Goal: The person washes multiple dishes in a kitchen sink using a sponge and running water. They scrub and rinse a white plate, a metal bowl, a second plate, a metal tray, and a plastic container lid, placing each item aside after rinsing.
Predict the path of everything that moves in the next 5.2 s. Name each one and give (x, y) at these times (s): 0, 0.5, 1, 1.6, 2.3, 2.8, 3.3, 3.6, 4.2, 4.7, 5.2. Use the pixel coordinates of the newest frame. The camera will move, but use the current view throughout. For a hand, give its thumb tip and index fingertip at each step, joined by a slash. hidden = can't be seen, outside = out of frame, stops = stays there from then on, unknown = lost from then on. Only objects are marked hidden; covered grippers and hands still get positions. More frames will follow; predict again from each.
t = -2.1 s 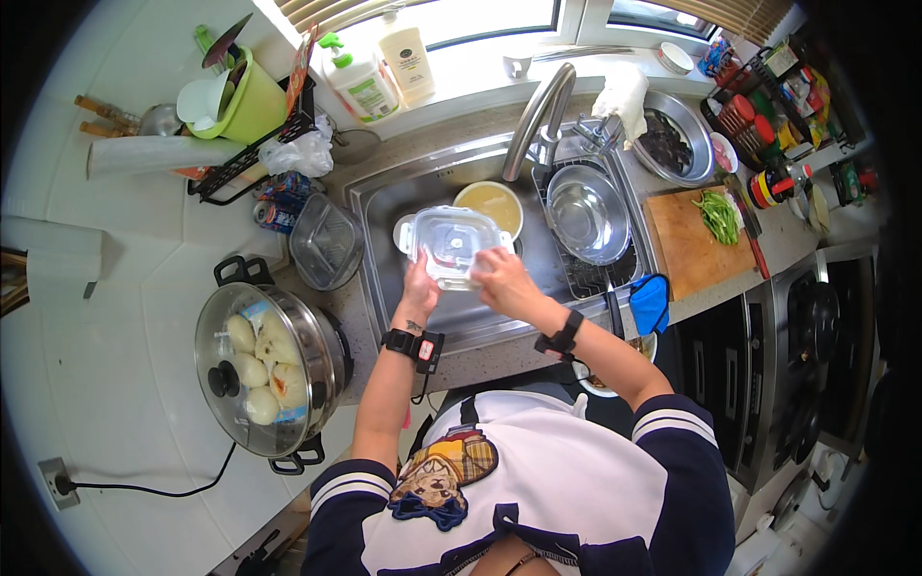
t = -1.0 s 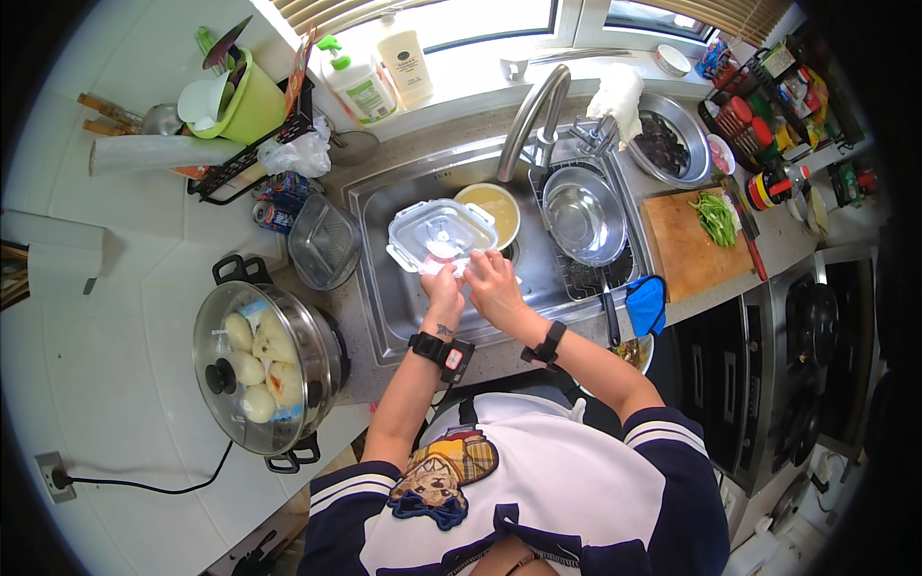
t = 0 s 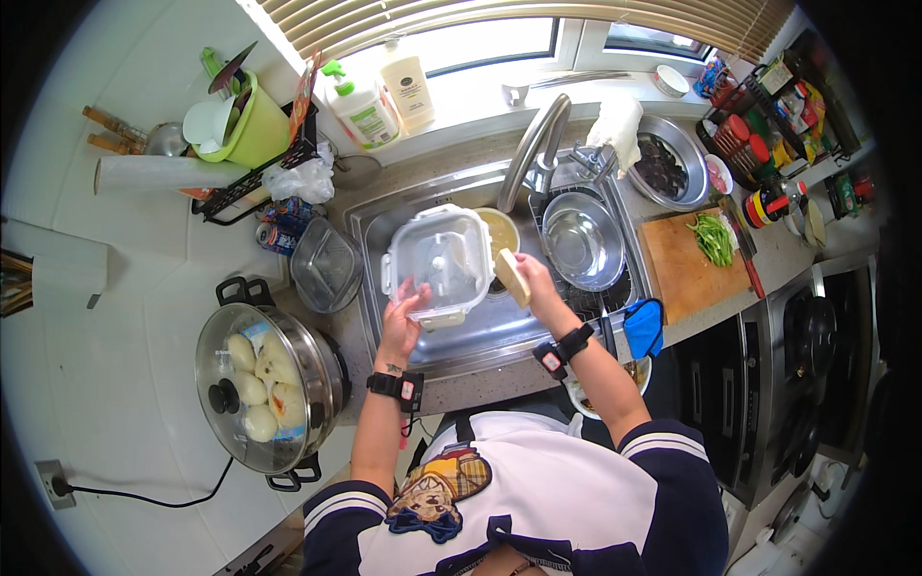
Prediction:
clear plastic container lid with white clips: (438, 265) (441, 256) (435, 250) (416, 241) (420, 244) (418, 249) (427, 253) (448, 256) (458, 261) (463, 269) (481, 276)
yellow sponge: (511, 276) (495, 290) (501, 282) (477, 271) (479, 265) (481, 256) (482, 278) (477, 271) (486, 232) (540, 253) (440, 284)
left hand: (414, 297)/(413, 278) (422, 283)/(432, 262) (439, 282)/(436, 265) (440, 283)/(429, 261) (446, 283)/(443, 264) (442, 287)/(440, 268) (444, 295)/(447, 274) (448, 306)/(450, 283) (443, 307)/(453, 292) (423, 301)/(438, 291) (446, 295)/(450, 282)
right hand: (513, 258)/(504, 254) (487, 260)/(480, 261) (487, 256)/(496, 258) (471, 291)/(470, 274) (478, 285)/(470, 268) (484, 272)/(479, 259) (486, 293)/(479, 282) (487, 283)/(478, 273) (489, 242)/(490, 227) (539, 237)/(529, 230) (448, 303)/(430, 288)

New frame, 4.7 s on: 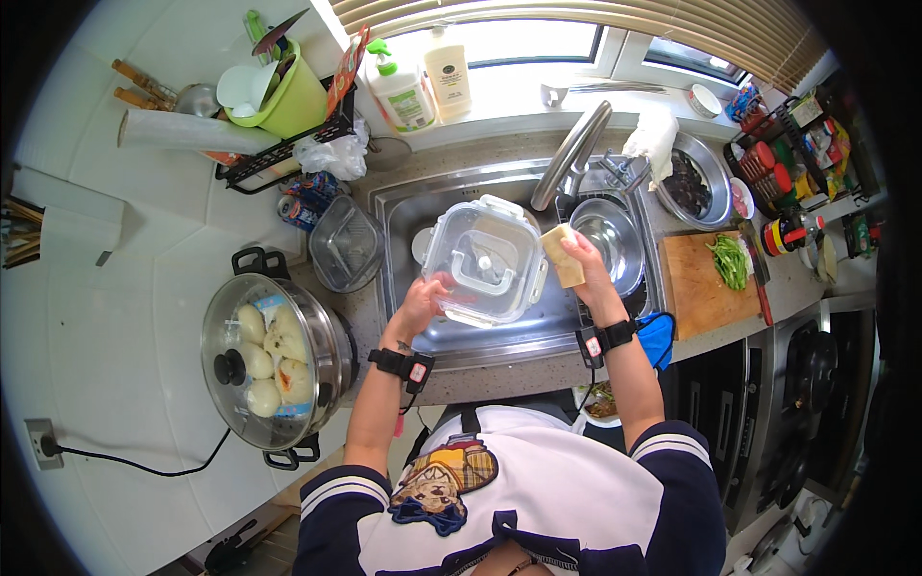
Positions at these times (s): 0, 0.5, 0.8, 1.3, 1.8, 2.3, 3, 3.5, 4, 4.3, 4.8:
clear plastic container lid with white clips: (486, 262) (503, 271) (494, 277) (486, 288) (485, 270) (466, 241) (459, 229) (464, 235) (468, 245) (460, 245) (476, 256)
yellow sponge: (563, 255) (464, 275) (478, 261) (495, 242) (539, 305) (526, 274) (513, 270) (509, 275) (534, 277) (522, 281) (538, 281)
left hand: (442, 290)/(458, 282) (467, 286)/(472, 274) (458, 285)/(466, 275) (455, 279)/(467, 267) (416, 244)/(453, 247) (463, 275)/(460, 255) (468, 273)/(459, 252) (467, 275)/(471, 258) (467, 291)/(457, 270) (468, 291)/(441, 268) (473, 296)/(480, 272)
right hand: (564, 239)/(554, 231) (470, 294)/(454, 277) (482, 286)/(472, 268) (493, 262)/(489, 244) (531, 286)/(525, 276) (520, 271)/(531, 257) (512, 276)/(514, 268) (514, 281)/(515, 273) (521, 259)/(519, 254) (506, 265)/(509, 260) (525, 255)/(520, 256)

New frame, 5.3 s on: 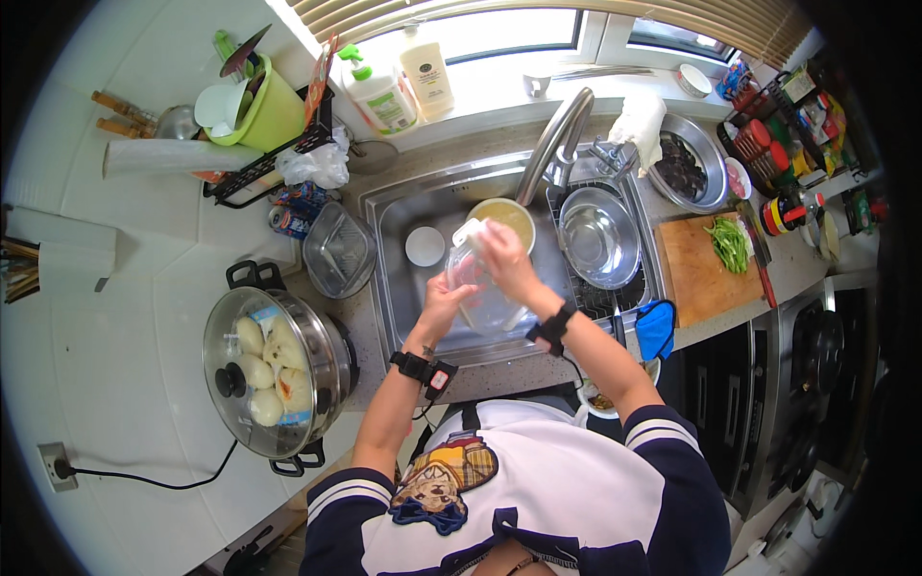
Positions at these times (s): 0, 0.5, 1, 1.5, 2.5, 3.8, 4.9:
clear plastic container lid with white clips: (483, 279) (492, 275) (467, 253) (474, 259) (486, 260) (464, 251) (467, 248)
yellow sponge: (480, 235) (471, 283) (515, 279) (477, 211) (523, 277) (508, 268) (490, 282)
left hand: (474, 285)/(474, 260) (442, 262)/(460, 253) (406, 251)/(430, 240) (415, 251)/(441, 243) (503, 294)/(506, 270) (454, 285)/(453, 267) (443, 264)/(458, 266)
right hand: (484, 251)/(481, 230) (478, 300)/(469, 280) (521, 301)/(512, 283) (485, 234)/(476, 212) (520, 248)/(513, 247) (498, 289)/(500, 289) (496, 291)/(496, 284)

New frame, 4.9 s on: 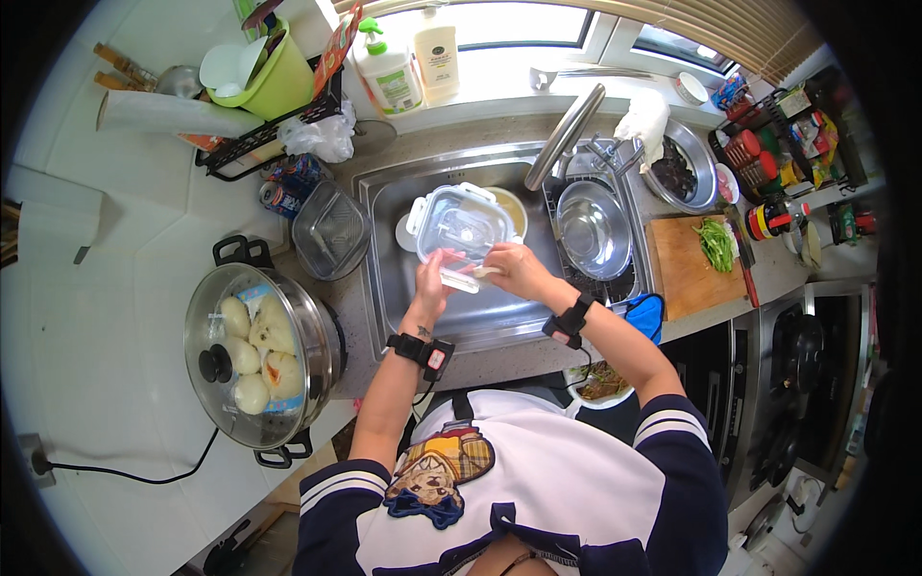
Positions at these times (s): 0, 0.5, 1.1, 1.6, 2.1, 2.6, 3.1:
clear plastic container lid with white clips: (462, 233) (470, 253) (479, 250) (486, 246) (496, 234) (475, 248) (501, 237)
yellow sponge: (486, 268) (529, 186) (567, 189) (554, 209) (577, 260) (563, 284) (565, 297)
left hand: (438, 249)/(452, 251) (451, 267)/(456, 265) (459, 267)/(465, 265) (467, 261)/(473, 259) (474, 257)/(485, 257) (456, 268)/(462, 266) (482, 255)/(487, 254)
right hand: (492, 277)/(492, 270) (516, 174)/(527, 155) (565, 171)/(562, 172) (551, 196)/(556, 186) (582, 246)/(576, 239) (563, 270)/(558, 267) (566, 284)/(561, 281)

